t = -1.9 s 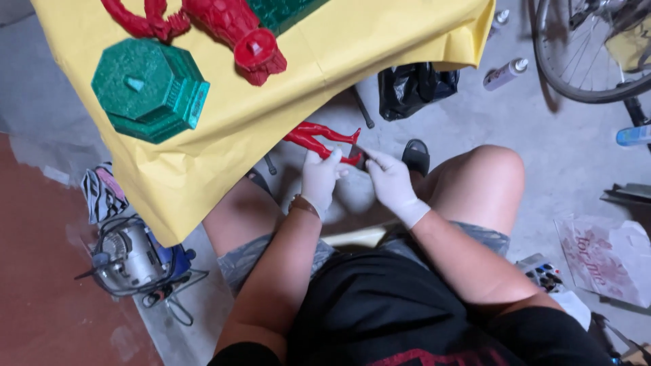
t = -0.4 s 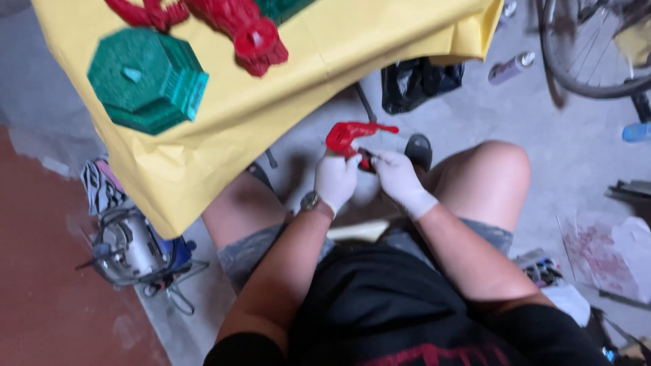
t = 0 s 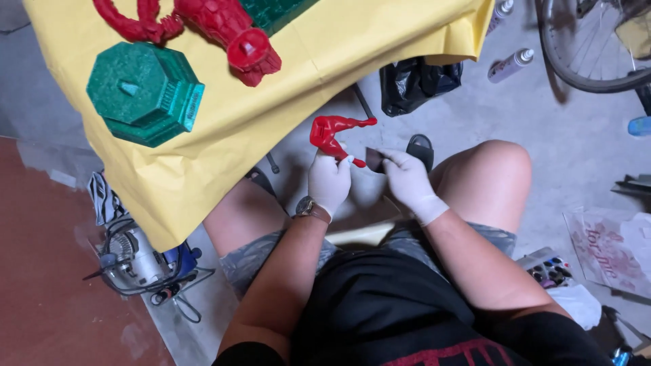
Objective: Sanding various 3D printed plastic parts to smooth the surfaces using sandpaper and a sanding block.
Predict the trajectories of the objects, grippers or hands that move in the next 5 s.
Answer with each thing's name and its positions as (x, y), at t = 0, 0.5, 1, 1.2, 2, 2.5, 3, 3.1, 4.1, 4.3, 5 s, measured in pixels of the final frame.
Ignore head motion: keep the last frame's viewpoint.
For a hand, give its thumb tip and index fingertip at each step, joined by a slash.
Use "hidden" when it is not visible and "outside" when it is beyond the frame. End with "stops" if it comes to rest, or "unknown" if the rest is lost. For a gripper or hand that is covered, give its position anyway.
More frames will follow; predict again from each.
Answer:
red plastic figure legs: (330, 133) (328, 134) (332, 148) (340, 151) (355, 154) (348, 149) (350, 155) (354, 165) (352, 156) (351, 157) (342, 146)
small worn gray sandpaper piece: (374, 160) (391, 132) (383, 141) (382, 141) (374, 143) (367, 151) (366, 156) (366, 159) (359, 148) (360, 154) (369, 156)
left hand: (349, 154)/(340, 148) (354, 163)/(350, 153) (347, 159)/(340, 151) (363, 186)/(360, 177) (358, 163)/(346, 158) (353, 159)/(344, 158) (353, 163)/(343, 161) (356, 165)/(346, 164) (357, 161)/(347, 165) (353, 160)/(343, 166) (350, 154)/(346, 144)
right hand: (382, 161)/(375, 152) (396, 133)/(393, 125) (384, 151)/(388, 145) (382, 153)/(383, 137) (382, 146)/(376, 137) (372, 155)/(368, 146) (370, 160)/(366, 151) (369, 157)/(366, 148) (369, 159)/(361, 147) (371, 162)/(363, 151) (374, 154)/(374, 153)

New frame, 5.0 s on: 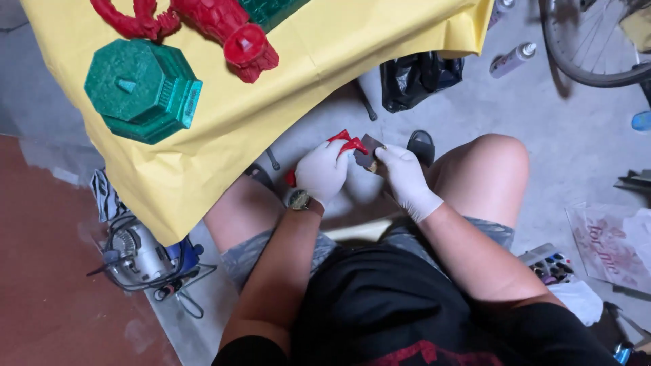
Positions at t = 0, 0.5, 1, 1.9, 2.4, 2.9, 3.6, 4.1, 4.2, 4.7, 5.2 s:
red plastic figure legs: (341, 142) (323, 150) (344, 174) (346, 201) (344, 200) (341, 202) (348, 201) (348, 207) (349, 208) (352, 211) (354, 214)
small worn gray sandpaper piece: (368, 153) (368, 153) (362, 156) (359, 144) (359, 148) (350, 143) (365, 136) (383, 131) (388, 131) (372, 144) (384, 134)
left hand: (349, 151)/(345, 140) (353, 157)/(345, 153) (342, 148)/(340, 153) (354, 157)/(356, 161) (348, 157)/(351, 161) (346, 157)/(349, 162) (348, 154)/(355, 164) (350, 155)/(360, 167) (351, 153)/(362, 167) (363, 165)/(367, 173) (364, 169)/(368, 177)
right hand: (373, 150)/(374, 149) (372, 151)/(376, 149) (373, 163)/(364, 153) (369, 151)/(358, 141) (365, 152)/(355, 141) (363, 156)/(351, 143) (373, 143)/(363, 131) (391, 127)/(387, 119) (396, 126)/(386, 118) (360, 155)/(360, 141) (369, 138)/(372, 131)

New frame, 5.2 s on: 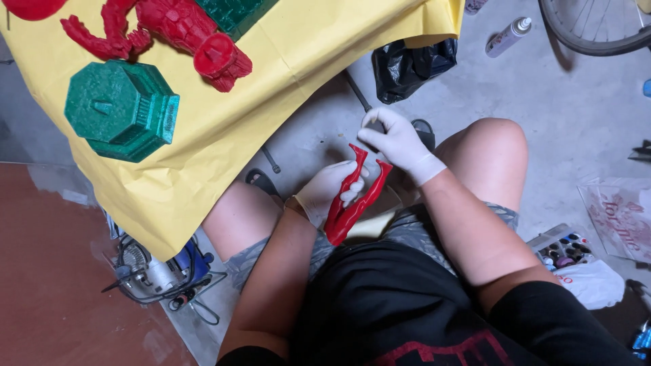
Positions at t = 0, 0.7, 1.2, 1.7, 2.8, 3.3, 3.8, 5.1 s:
red plastic figure legs: (351, 210) (353, 213) (350, 203) (337, 168) (348, 149) (350, 147) (363, 159) outside
small worn gray sandpaper piece: (374, 127) (377, 138) (382, 114) (389, 90) outside outside outside outside
left hand: (357, 165)/(362, 172) (352, 158)/(355, 169) (344, 152)/(353, 159) (317, 151)/(321, 142) (337, 158)/(339, 166) (334, 159)/(341, 167) (334, 153)/(350, 149) outside
right hand: (360, 133)/(362, 125) (368, 139)/(370, 128) (383, 104)/(386, 99) (404, 84)/(407, 71) outside outside outside outside

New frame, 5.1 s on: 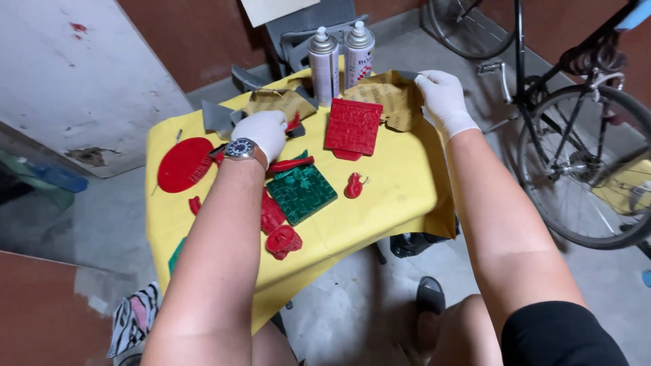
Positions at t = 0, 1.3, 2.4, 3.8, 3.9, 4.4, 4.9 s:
red plastic figure legs: (288, 161) (268, 168) stops
large tan-backed sandpaper sheet: (392, 98) (419, 189) (364, 300) (358, 318) (354, 310) (354, 292) (340, 295)
left hand: (286, 123)/(285, 128) (404, 186)/(391, 165) (347, 301)/(332, 294) (331, 299)/(323, 294) (329, 296)/(318, 291) (326, 294)/(322, 292) (338, 304)/(338, 303)
right hand: (416, 78)/(413, 76) (474, 201)/(472, 187) (397, 306)/(396, 291) (367, 313)/(377, 284) (359, 340)/(362, 323) (382, 309)/(382, 299) (361, 353)/(348, 320)

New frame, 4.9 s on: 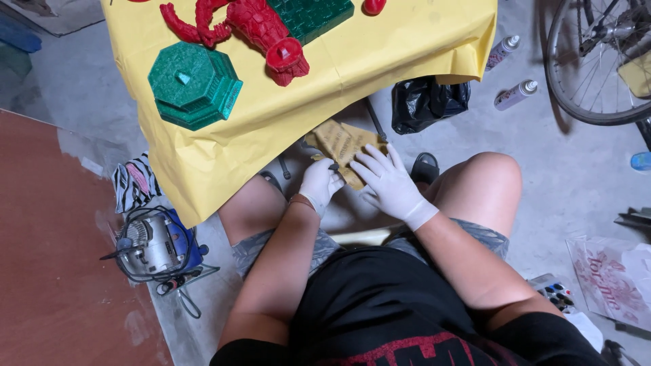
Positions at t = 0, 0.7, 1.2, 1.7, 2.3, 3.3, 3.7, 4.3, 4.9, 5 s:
large tan-backed sandpaper sheet: (344, 147) (361, 183) (368, 185) (362, 191) (359, 188) (378, 163) outside outside outside outside
torn tan-backed dark sandpaper piece: hidden hidden hidden hidden (377, 161) (447, 118) (484, 118) (435, 117) (408, 131) (404, 133)
left hand: (341, 156)/(341, 157) (360, 181)/(356, 176) (354, 165)/(356, 155) (361, 173)/(359, 158) (356, 166)/(357, 163) (368, 154)/(370, 150) outside outside (425, 111)/(432, 104) (408, 138)/(417, 131)
right hand: (363, 197)/(353, 164) (371, 174)/(369, 167) (386, 162)/(379, 157) (375, 168)/(374, 160) (377, 168)/(380, 154) (433, 128)/(439, 127) (468, 122)/(475, 122) (426, 129)/(428, 120) (400, 146)/(400, 133) (392, 152)/(391, 137)

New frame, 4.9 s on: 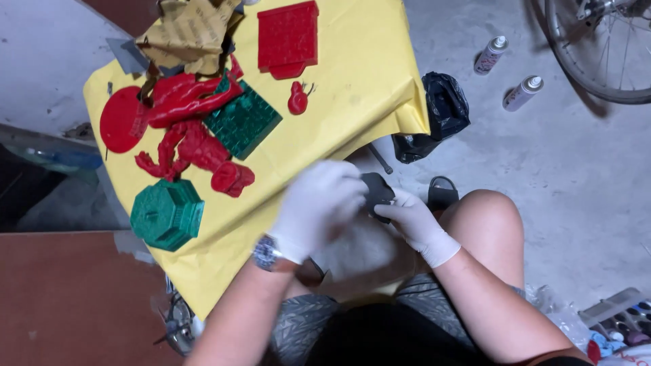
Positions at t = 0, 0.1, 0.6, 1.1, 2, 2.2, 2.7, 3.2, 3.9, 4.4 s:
torn tan-backed dark sandpaper piece: (376, 193) (365, 202) (345, 220) (352, 220) (352, 228) (354, 223) (349, 232) (350, 226) (345, 226) (342, 224)
left hand: (362, 194)/(365, 188) (364, 213)/(370, 205) (341, 234)/(343, 207) (351, 236)/(346, 218) (340, 226)/(340, 222) (345, 223)/(337, 211) (346, 234)/(338, 219) (339, 228)/(338, 221) (345, 222)/(346, 225) (339, 219)/(337, 218)
right hand: (371, 209)/(369, 197) (363, 218)/(360, 203) (357, 232)/(355, 215) (359, 226)/(366, 220) (358, 223)/(354, 215) (359, 213)/(357, 209) (359, 236)/(355, 222) (358, 229)/(357, 217) (350, 229)/(347, 228) (353, 225)/(354, 201)

